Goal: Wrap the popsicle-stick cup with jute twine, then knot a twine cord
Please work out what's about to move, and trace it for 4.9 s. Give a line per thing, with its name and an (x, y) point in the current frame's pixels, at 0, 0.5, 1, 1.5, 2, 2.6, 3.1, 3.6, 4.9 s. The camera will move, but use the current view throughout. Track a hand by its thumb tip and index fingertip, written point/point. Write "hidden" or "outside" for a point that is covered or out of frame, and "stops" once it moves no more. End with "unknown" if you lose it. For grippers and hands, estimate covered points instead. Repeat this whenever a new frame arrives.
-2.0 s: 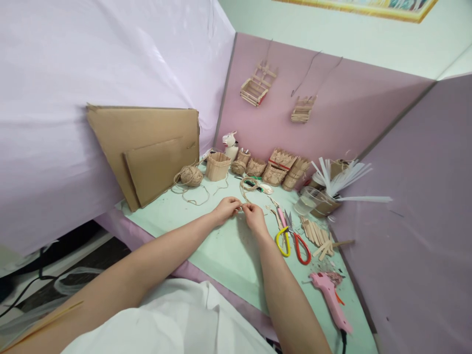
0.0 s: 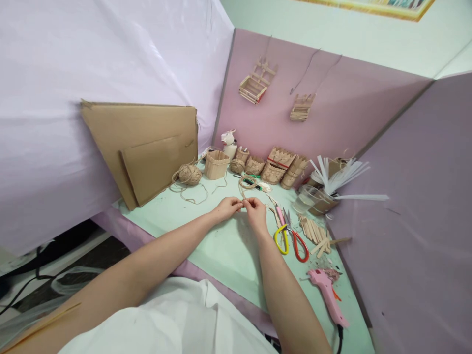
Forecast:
left hand: (245, 204)/(242, 208) (250, 212)/(247, 217) (250, 205)/(251, 204) (248, 202)/(244, 202) (249, 205)/(246, 209) (252, 211)/(251, 213) (252, 213)/(251, 215) (245, 202)/(245, 202) (241, 204)/(245, 206)
right hand: (244, 200)/(244, 203) (257, 198)/(256, 202) (259, 194)/(258, 199) (256, 192)/(248, 201) (247, 198)/(247, 201) (255, 196)/(255, 203) (254, 198)/(255, 204) (252, 200)/(250, 202) unknown

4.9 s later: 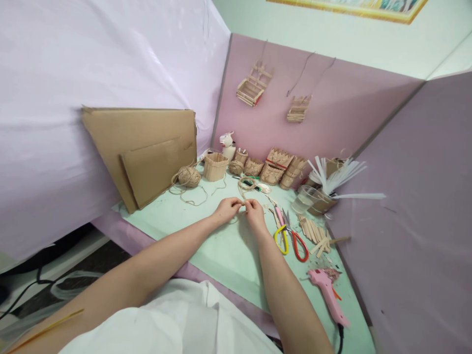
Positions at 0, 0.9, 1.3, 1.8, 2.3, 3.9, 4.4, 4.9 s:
left hand: (240, 205)/(245, 207) (241, 202)/(240, 208) (240, 203)/(240, 205) (238, 203)/(239, 204) (243, 203)/(242, 203) (243, 204)/(242, 203) (244, 207)/(243, 211) (245, 215)/(243, 218)

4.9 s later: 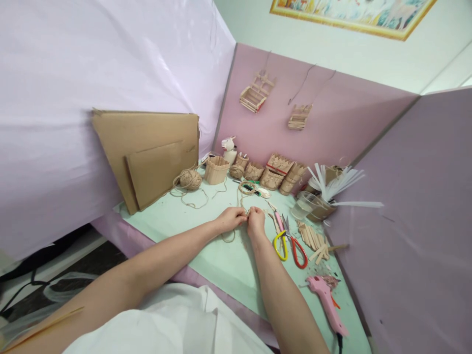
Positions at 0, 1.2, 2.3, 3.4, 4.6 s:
knotted jute twine cord: (244, 206) (245, 205) (247, 206) (249, 197) (243, 202)
left hand: (245, 219)/(243, 222) (247, 207)/(246, 208) (248, 216)/(249, 219) (224, 184)/(224, 186) (242, 207)/(245, 209)
right hand: (251, 204)/(249, 210) (253, 200)/(248, 205) (252, 202)/(250, 207) (284, 201)/(284, 200) (247, 205)/(245, 206)

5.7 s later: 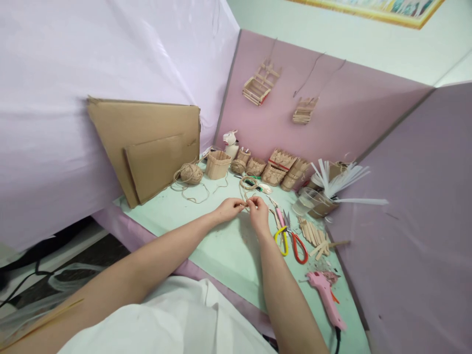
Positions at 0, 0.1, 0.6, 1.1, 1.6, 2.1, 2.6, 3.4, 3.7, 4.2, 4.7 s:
left hand: (244, 207)/(246, 211) (245, 207)/(246, 211) (244, 203)/(244, 206) (243, 201)/(243, 204) (241, 202)/(243, 202) (242, 203)/(243, 205) (242, 204)/(241, 199) (245, 201)/(239, 193) (243, 200)/(240, 191) (242, 200)/(242, 193) (240, 202)/(239, 196)

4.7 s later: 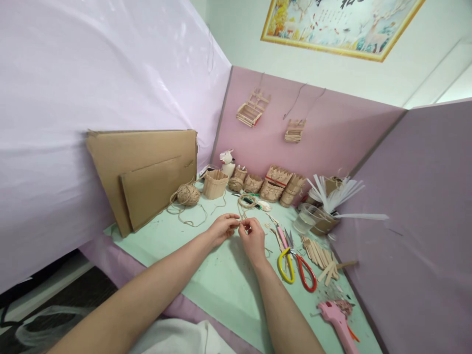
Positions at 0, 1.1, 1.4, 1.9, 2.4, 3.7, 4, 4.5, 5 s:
knotted jute twine cord: (242, 215) (243, 216) (244, 218) (247, 222) (248, 224) (246, 220) (246, 219) (247, 221) (249, 223)
left hand: (240, 223)/(239, 217) (243, 225)/(246, 226) (244, 226)/(246, 229) (246, 233)/(244, 241) (246, 233)/(246, 240) (244, 223)/(244, 228) (245, 223)/(248, 227) (247, 228)/(249, 230) (248, 228)/(251, 232)
right hand: (242, 225)/(241, 227) (247, 221)/(245, 224) (247, 221)/(246, 224) (252, 221)/(250, 227) unknown

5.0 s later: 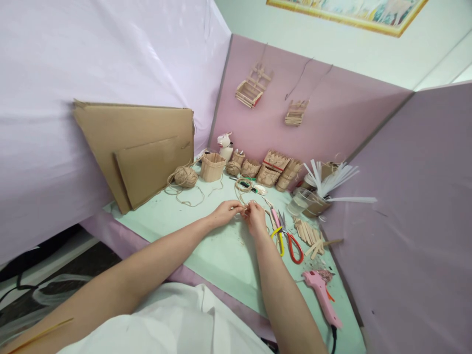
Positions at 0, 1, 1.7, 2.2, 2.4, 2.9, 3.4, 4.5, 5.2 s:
left hand: (243, 209)/(245, 212) (236, 205)/(238, 210) (238, 207)/(242, 212) (241, 206)/(240, 212) (240, 206)/(240, 213) (240, 205)/(238, 212) (236, 205)/(237, 205) (236, 205)/(236, 208) (241, 203)/(239, 205)
right hand: (250, 199)/(248, 205) (242, 203)/(240, 205) stops

